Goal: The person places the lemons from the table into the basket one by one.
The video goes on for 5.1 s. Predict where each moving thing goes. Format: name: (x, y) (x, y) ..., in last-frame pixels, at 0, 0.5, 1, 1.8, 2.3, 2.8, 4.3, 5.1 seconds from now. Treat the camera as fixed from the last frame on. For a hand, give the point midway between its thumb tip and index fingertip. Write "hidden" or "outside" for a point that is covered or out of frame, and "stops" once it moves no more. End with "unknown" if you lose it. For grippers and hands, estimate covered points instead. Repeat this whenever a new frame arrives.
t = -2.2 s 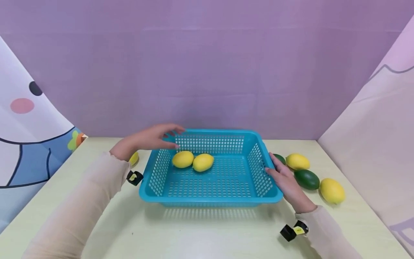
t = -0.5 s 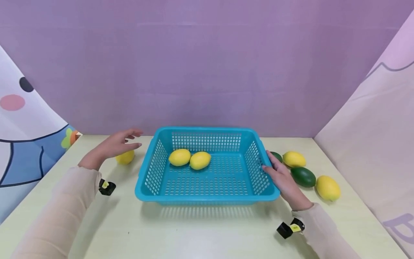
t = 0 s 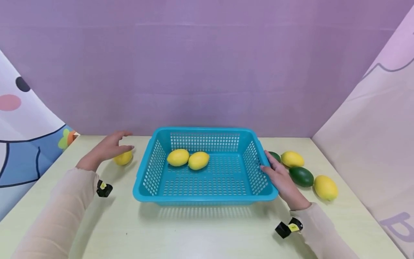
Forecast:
yellow lemon: (123, 156) (123, 156) (123, 156) (123, 155) (124, 155) (124, 155) (124, 144) (128, 134)
left hand: (131, 140) (129, 144) (129, 147) (128, 151) (128, 152) (128, 152) (128, 143) (133, 133)

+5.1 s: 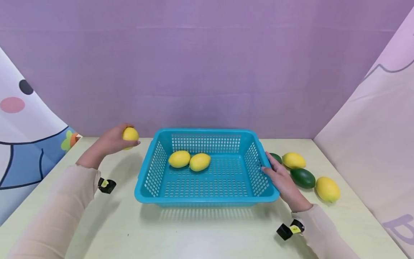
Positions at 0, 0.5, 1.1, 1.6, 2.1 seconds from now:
yellow lemon: (130, 136) (136, 132) (147, 128) (154, 127) (163, 127)
left hand: (135, 134) (141, 132) (151, 128) (160, 126) (168, 127)

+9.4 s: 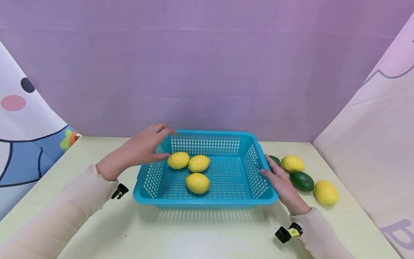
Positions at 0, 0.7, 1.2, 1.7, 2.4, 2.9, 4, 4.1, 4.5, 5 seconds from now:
left hand: (172, 146) (154, 145) (150, 148) (152, 154) stops

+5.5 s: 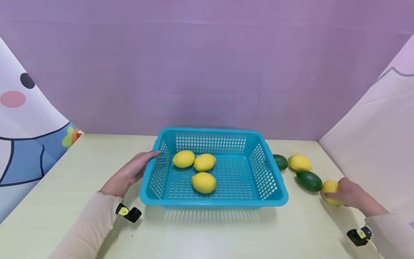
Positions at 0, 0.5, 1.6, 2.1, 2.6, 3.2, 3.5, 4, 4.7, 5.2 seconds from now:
yellow lemon: (333, 193) (334, 192) (323, 160) (306, 154) (286, 151) (258, 156) (250, 153) (239, 153) (229, 163) (227, 169)
right hand: (331, 193) (333, 189) (323, 162) (306, 154) (285, 149) (256, 154) (248, 150) (237, 150) (225, 161) (222, 168)

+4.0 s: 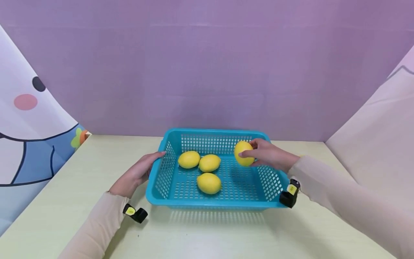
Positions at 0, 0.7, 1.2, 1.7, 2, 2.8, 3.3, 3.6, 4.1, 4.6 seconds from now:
yellow lemon: (245, 153) (234, 164) (232, 170) (231, 170) (232, 170) (228, 173) stops
right hand: (242, 150) (230, 162) (227, 168) (227, 168) (227, 166) (234, 159) (240, 152) (248, 152) (265, 148) (282, 148)

